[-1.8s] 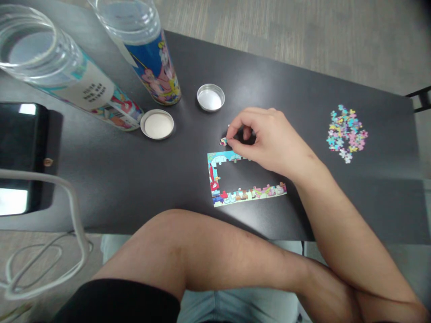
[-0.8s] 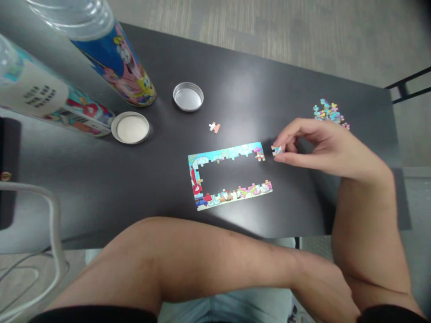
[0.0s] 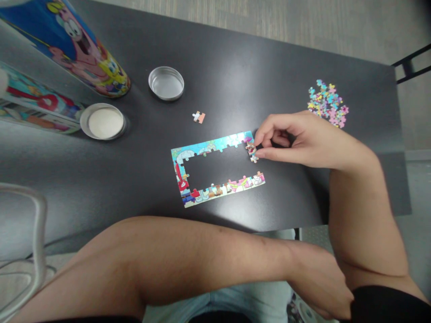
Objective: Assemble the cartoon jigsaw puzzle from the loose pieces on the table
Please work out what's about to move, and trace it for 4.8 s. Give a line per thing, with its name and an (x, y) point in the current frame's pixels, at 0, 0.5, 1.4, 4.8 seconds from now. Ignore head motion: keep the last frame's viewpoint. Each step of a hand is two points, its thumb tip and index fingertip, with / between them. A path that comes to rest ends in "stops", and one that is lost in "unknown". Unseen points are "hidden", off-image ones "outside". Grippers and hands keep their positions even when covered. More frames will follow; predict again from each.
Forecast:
white and orange edge puzzle piece: (199, 117) (199, 117) (199, 117) (259, 170)
left hand: (335, 311)/(316, 300) (334, 309)/(319, 300) (335, 309)/(333, 308) unknown
right hand: (252, 159)/(255, 152) (246, 154)/(250, 148) (243, 155)/(250, 147) (257, 172)/(256, 165)

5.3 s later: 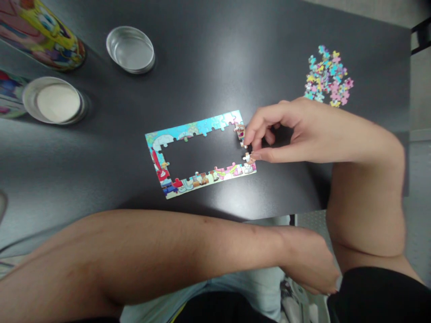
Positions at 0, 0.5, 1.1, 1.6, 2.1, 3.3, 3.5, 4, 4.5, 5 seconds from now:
white and orange edge puzzle piece: (249, 158) (251, 160) (252, 151) (248, 149) (250, 153) hidden hidden hidden hidden hidden
partly assembled puzzle border: (201, 153) (201, 153) (201, 153) (201, 153) (201, 153) (201, 153) (201, 153) (238, 132) stops
right hand: (249, 164)/(245, 152) (250, 162)/(255, 158) (256, 153)/(253, 145) (248, 155)/(249, 139) (244, 158)/(251, 138) (244, 107)/(241, 90) (252, 102)/(248, 87) (259, 104)/(258, 91) (259, 104)/(255, 90) outside/(357, 8)

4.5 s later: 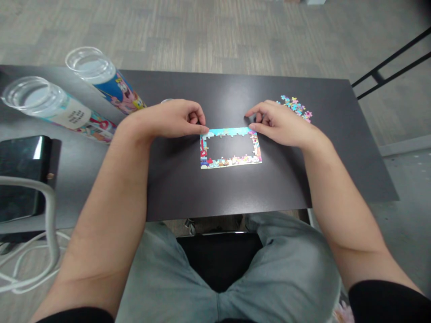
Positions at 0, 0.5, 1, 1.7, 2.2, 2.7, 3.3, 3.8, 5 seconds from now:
turquoise puzzle piece: hidden hidden hidden (273, 106) (238, 122) (217, 142) (211, 152) stops
left hand: (208, 135)/(201, 130) (209, 106)/(204, 108) (220, 99)/(217, 103) (216, 95)/(215, 101) (224, 90)/(220, 105) (210, 54)/(215, 100) (213, 69)/(218, 100) (213, 71)/(219, 102) (211, 72)/(219, 103)
right hand: (247, 130)/(244, 122) (299, 72)/(298, 76) (282, 96)/(278, 97) (270, 110)/(272, 106) (232, 122)/(237, 117) (214, 142)/(218, 141) (207, 151)/(210, 145) (202, 148)/(206, 140) (208, 150)/(210, 147)

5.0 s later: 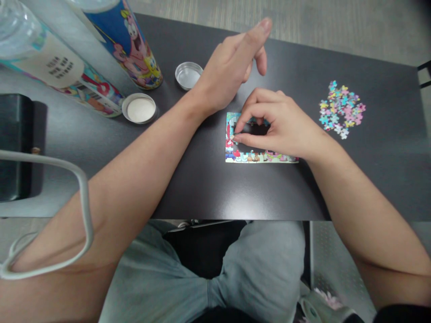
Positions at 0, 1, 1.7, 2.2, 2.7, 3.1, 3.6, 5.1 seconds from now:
light blue puzzle piece: hidden hidden hidden hidden hidden hidden (330, 111) (294, 105)
left hand: (261, 23)/(260, 75) (271, 18)/(260, 69) (273, 16)/(260, 70) (272, 16)/(259, 70) (282, 11)/(260, 70) (274, 14)/(258, 70) (282, 9)/(260, 71) (287, 15)/(260, 73)
right hand: (234, 138)/(235, 134) (329, 102)/(334, 101) (328, 121)/(331, 115) (330, 119)/(326, 114) (328, 119)/(332, 118) (329, 117)/(329, 114) (331, 118)/(334, 113) (280, 111)/(289, 107)

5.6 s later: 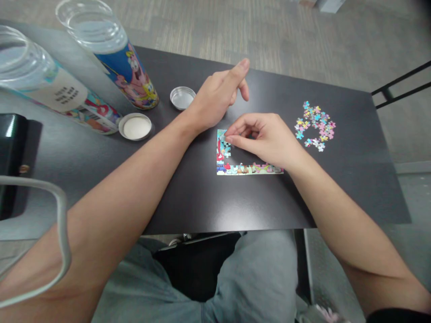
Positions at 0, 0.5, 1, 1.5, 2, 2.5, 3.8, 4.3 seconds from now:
left hand: (258, 49)/(244, 102) (252, 59)/(245, 101) (251, 59)/(245, 102) (252, 59)/(244, 101) (255, 55)/(243, 98) (240, 58)/(239, 95) (249, 61)/(236, 97) (254, 58)/(240, 97)
right hand: (218, 143)/(225, 140) (222, 144)/(228, 142) (219, 141)/(226, 137) (219, 136)/(229, 134) (328, 64)/(322, 78) (315, 138)/(313, 134) (294, 127)/(306, 106) (306, 139)/(305, 123)

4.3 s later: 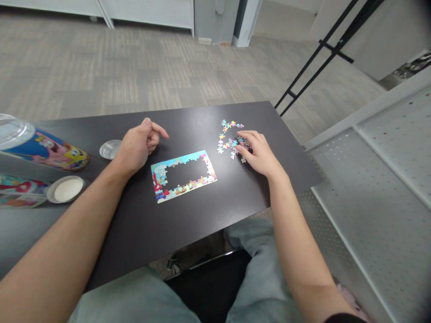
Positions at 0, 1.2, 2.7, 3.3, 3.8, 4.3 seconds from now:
teal patterned puzzle piece: hidden (229, 150) (172, 187) stops
right hand: (236, 148)/(232, 136) (231, 155)/(230, 150) (172, 186)/(173, 183) (238, 131)/(240, 131) (229, 153)/(234, 151) (232, 153)/(229, 151)

